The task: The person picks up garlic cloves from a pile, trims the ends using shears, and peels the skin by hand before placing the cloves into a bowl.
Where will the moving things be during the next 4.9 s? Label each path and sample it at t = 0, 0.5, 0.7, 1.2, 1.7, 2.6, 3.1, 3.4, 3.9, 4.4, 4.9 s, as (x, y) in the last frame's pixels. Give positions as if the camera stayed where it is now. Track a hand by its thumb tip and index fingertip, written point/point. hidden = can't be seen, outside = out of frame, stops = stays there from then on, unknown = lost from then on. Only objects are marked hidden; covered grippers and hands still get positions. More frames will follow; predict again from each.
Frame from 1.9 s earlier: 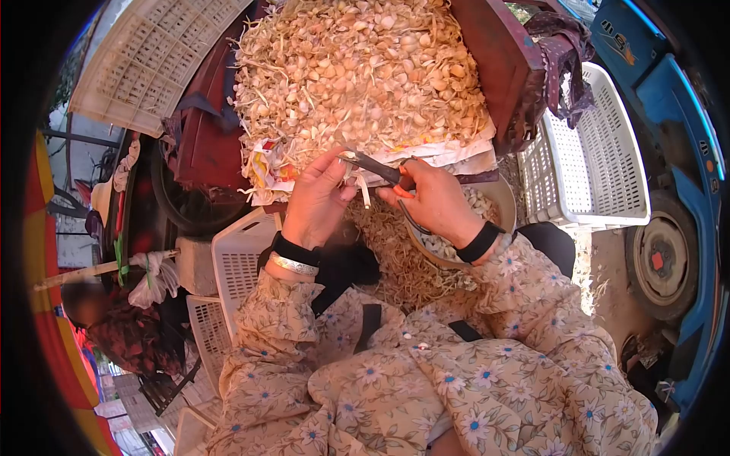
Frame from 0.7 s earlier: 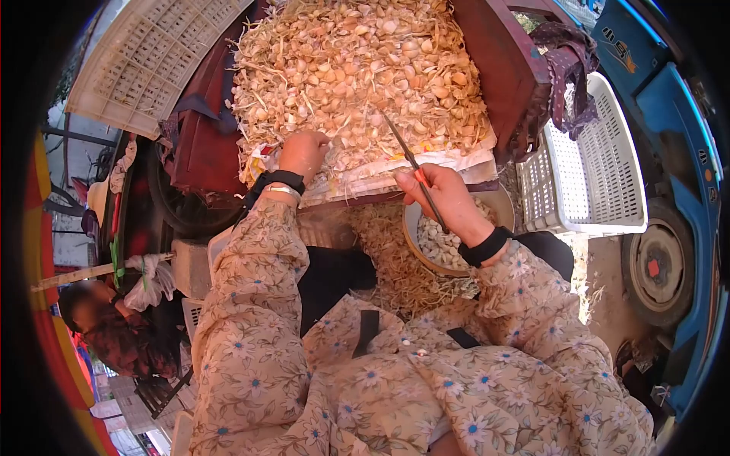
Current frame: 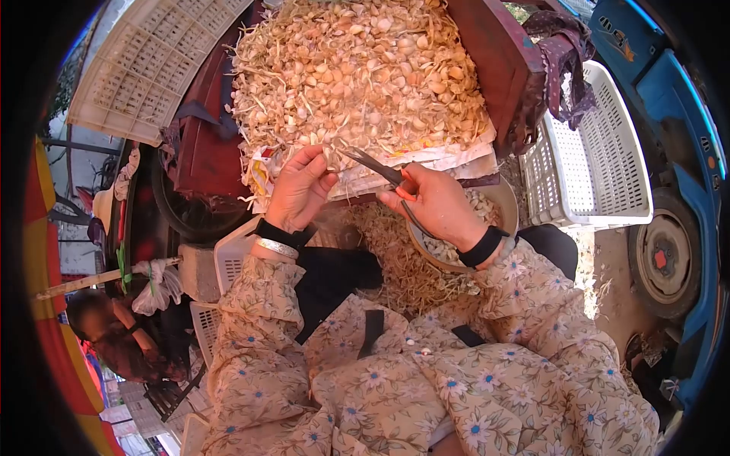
orange-handled shears: (394, 178) (391, 185) (387, 195) (381, 209) (372, 232) (411, 159) (404, 167) (392, 178) (387, 189) (407, 160) (397, 167)
garlic clove: (330, 155) (334, 166) (331, 171) (328, 192) (300, 217) hidden hidden hidden hidden hidden hidden
garlic clove: hidden hidden hidden hidden hidden hidden hidden (334, 141) (344, 165) hidden hidden
left hand: (317, 157)/(321, 147) (325, 172)/(328, 156) (326, 177)/(325, 159) (329, 200)/(318, 183) (302, 223)/(291, 212) (320, 139)/(319, 132) (315, 134)/(313, 124) (323, 144)/(325, 130) (334, 166)/(336, 155) (325, 132)/(324, 132) (322, 141)/(321, 136)
right hand: (383, 196)/(406, 188) (382, 210)/(405, 193) (379, 219)/(399, 206) (372, 232)/(396, 222) (362, 232)/(387, 259) (401, 165)/(404, 204) (389, 177)/(400, 204) (380, 197)/(409, 186) (373, 209)/(398, 208) (393, 165)/(404, 194) (383, 181)/(404, 196)

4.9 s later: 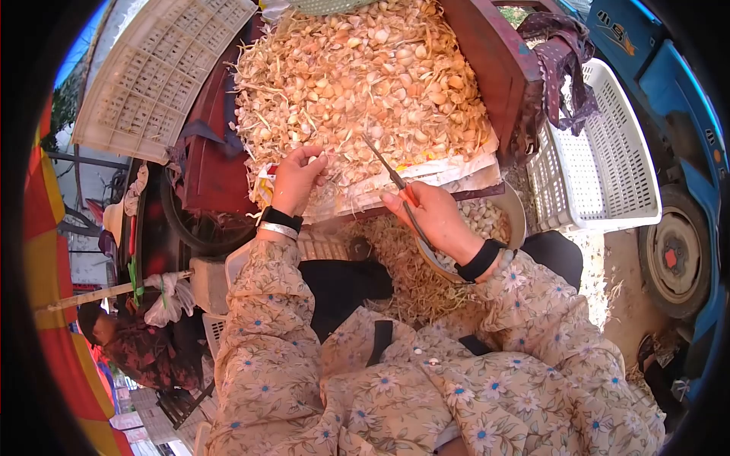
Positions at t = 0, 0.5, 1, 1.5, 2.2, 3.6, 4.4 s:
orange-handled shears: (399, 182) (385, 211) (377, 236) (383, 225) (392, 189) (446, 158) (387, 219)
garlic clove: (321, 157) (322, 204) (312, 233) (270, 287) hidden hidden hidden
garlic clove: hidden hidden hidden hidden hidden (377, 199) (336, 214)
left hand: (325, 158)/(324, 152) (337, 212)/(332, 179) (324, 242)/(321, 213) (271, 287)/(265, 280) (292, 185)/(292, 178) (374, 187)/(383, 183) (331, 224)/(334, 207)
right hand: (385, 198)/(407, 210) (381, 229)/(401, 208) (375, 258)/(394, 235) (366, 237)/(389, 251) (379, 204)/(397, 225) (427, 170)/(444, 193) (386, 243)/(407, 217)

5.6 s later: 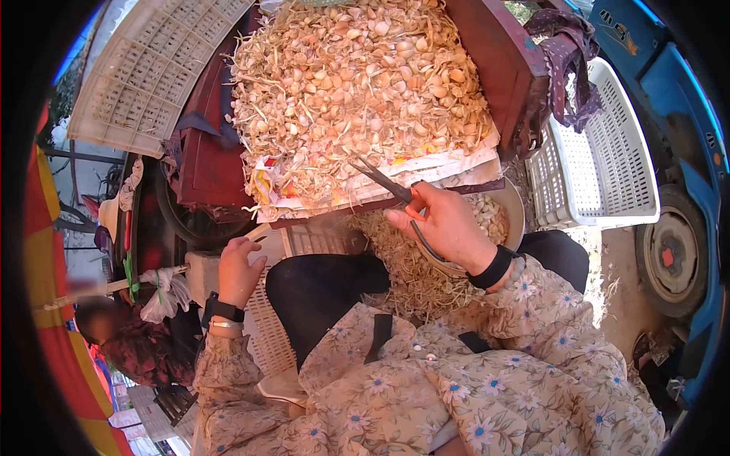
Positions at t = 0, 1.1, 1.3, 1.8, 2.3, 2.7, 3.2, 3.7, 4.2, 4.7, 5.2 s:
orange-handled shears: (403, 195) (402, 181) (406, 180) (424, 166) (422, 166) (399, 189) (397, 195) (436, 158) (441, 145) (439, 146) (449, 147)
garlic clove: hidden hidden hidden hidden (358, 130) (339, 171) (334, 191) hidden hidden hidden hidden
small garlic piece: hidden hidden hidden hidden hidden hidden hidden hidden (349, 126) (349, 155) hidden
left hand: (261, 253)/(258, 247) (327, 157)/(334, 147) (326, 163)/(331, 152) (323, 194)/(321, 184) (350, 126)/(354, 128) (327, 148)/(351, 155) (320, 164)/(345, 174) (302, 196)/(299, 190) (352, 123)/(341, 121) (353, 161)/(355, 165) (347, 219)/(347, 209)
right hand: (391, 216)/(415, 208) (393, 205)/(415, 189) (395, 202)/(416, 187) (407, 187)/(430, 187) (406, 188)/(429, 185) (394, 213)/(415, 190) (388, 215)/(413, 202) (417, 172)/(429, 179) (424, 163)/(436, 172) (423, 157)/(429, 176) (431, 151)/(431, 171)

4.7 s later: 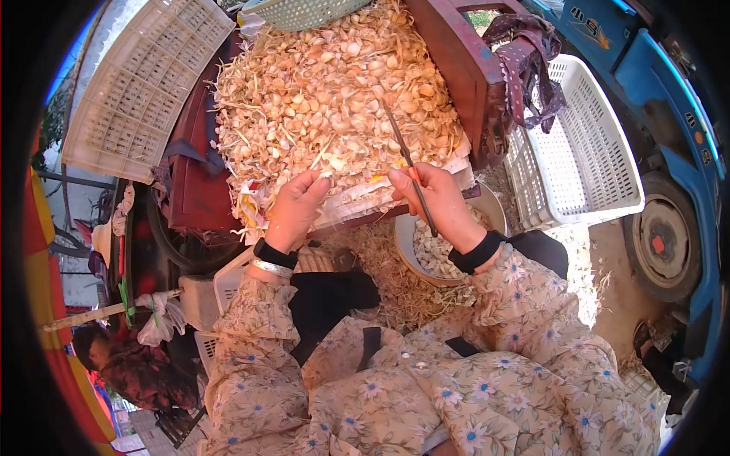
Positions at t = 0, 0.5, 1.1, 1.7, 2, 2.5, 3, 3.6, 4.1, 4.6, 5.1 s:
orange-handled shears: (408, 161) (417, 161) (414, 160) (418, 159) (414, 161) (410, 162) (407, 161) (404, 163) (404, 164) (394, 171) (376, 208)
dry garlic stalk: (321, 154) (321, 154) (316, 144) (401, 315) stops
garlic cloves with loose skin: hidden hidden hidden hidden hidden hidden hidden hidden hidden (312, 178) (348, 227)
left hand: (329, 181)/(332, 184) (329, 236)/(328, 227) (306, 165)/(303, 166) (319, 170)/(314, 161) (318, 179)/(312, 172) (317, 181)/(313, 173) (324, 164)/(316, 155) (330, 171)/(326, 158) (324, 168)/(322, 166) (302, 175)/(304, 169) (346, 223)/(354, 215)
right hand: (392, 173)/(401, 190) (400, 166)/(403, 185) (395, 168)/(407, 191) (399, 163)/(407, 188) (396, 166)/(408, 191) (391, 170)/(407, 193) (389, 173)/(410, 196) (388, 176)/(403, 197) (387, 175)/(401, 195) (376, 188)/(389, 198) (360, 230)/(369, 224)

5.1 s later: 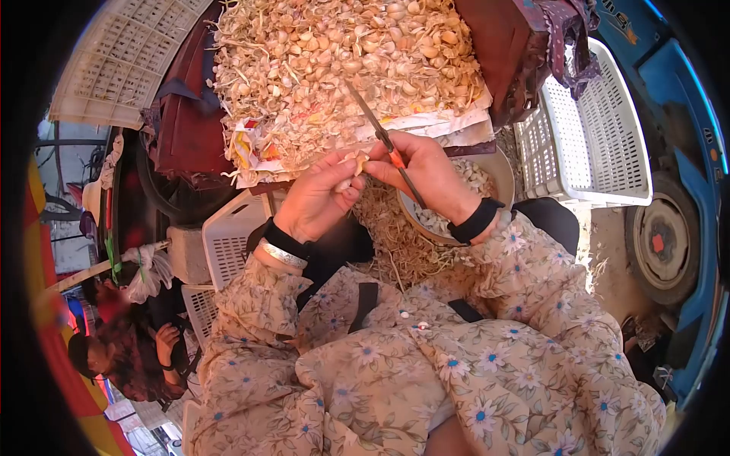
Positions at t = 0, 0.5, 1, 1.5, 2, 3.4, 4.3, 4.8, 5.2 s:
orange-handled shears: (389, 145) (382, 170) (377, 180) (385, 158) (444, 223) (421, 99) (443, 67) (430, 81) (421, 89)
garlic cloves with loose skin: (355, 164) (328, 166) (321, 169) (336, 205) (357, 251) hidden hidden hidden hidden
left hand: (353, 159)/(362, 151) (331, 165)/(338, 154) (320, 172)/(325, 161) (325, 175)/(342, 168) (333, 223)/(367, 212) (246, 180)/(248, 168) outside (362, 19)/(341, 19) (355, 64)/(343, 48)
right hand: (369, 168)/(378, 162) (384, 187)/(398, 165) (380, 198)/(398, 178) (380, 183)/(405, 183) (419, 248)/(429, 244) (387, 118)/(399, 125) (419, 71)/(408, 78) (406, 85)/(406, 95) (398, 94)/(399, 109)

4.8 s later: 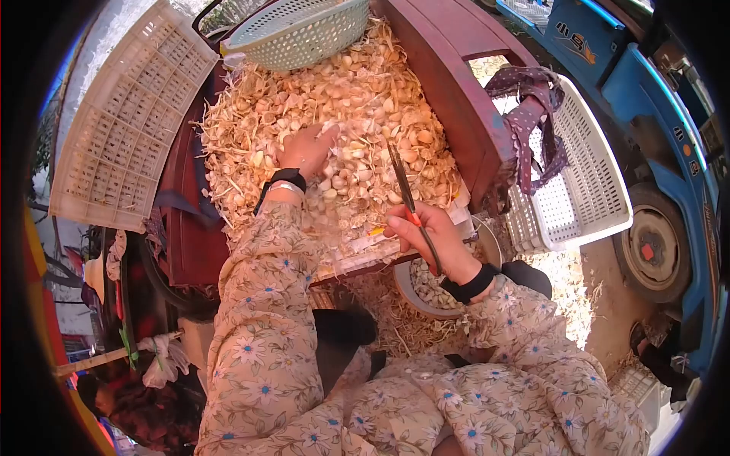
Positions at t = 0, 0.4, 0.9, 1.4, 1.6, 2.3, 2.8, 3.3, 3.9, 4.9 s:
orange-handled shears: (409, 207) (403, 217) (405, 209) (428, 200) (427, 203) (426, 207) (413, 212) (419, 208) (400, 217) (389, 228)
garlic clove: hidden hidden hidden hidden hidden hidden hidden hidden (325, 201) (334, 233)
left hand: (337, 130)/(317, 127) (338, 180)/(324, 160) (406, 60)/(382, 40) (375, 109)/(359, 107) (368, 131)/(359, 128) (455, 382)/(502, 288) (444, 366)/(479, 332) (340, 217)/(335, 201) (327, 209)/(317, 191) (325, 240)/(320, 227)
right hand: (390, 220)/(390, 222) (385, 229)/(386, 236) (388, 220)/(387, 223) (411, 215)/(404, 223) (410, 216)/(406, 228) (408, 217)/(402, 227) (392, 221)/(393, 235) (401, 219)/(400, 225) (385, 230)/(388, 239) (365, 253)/(371, 243)

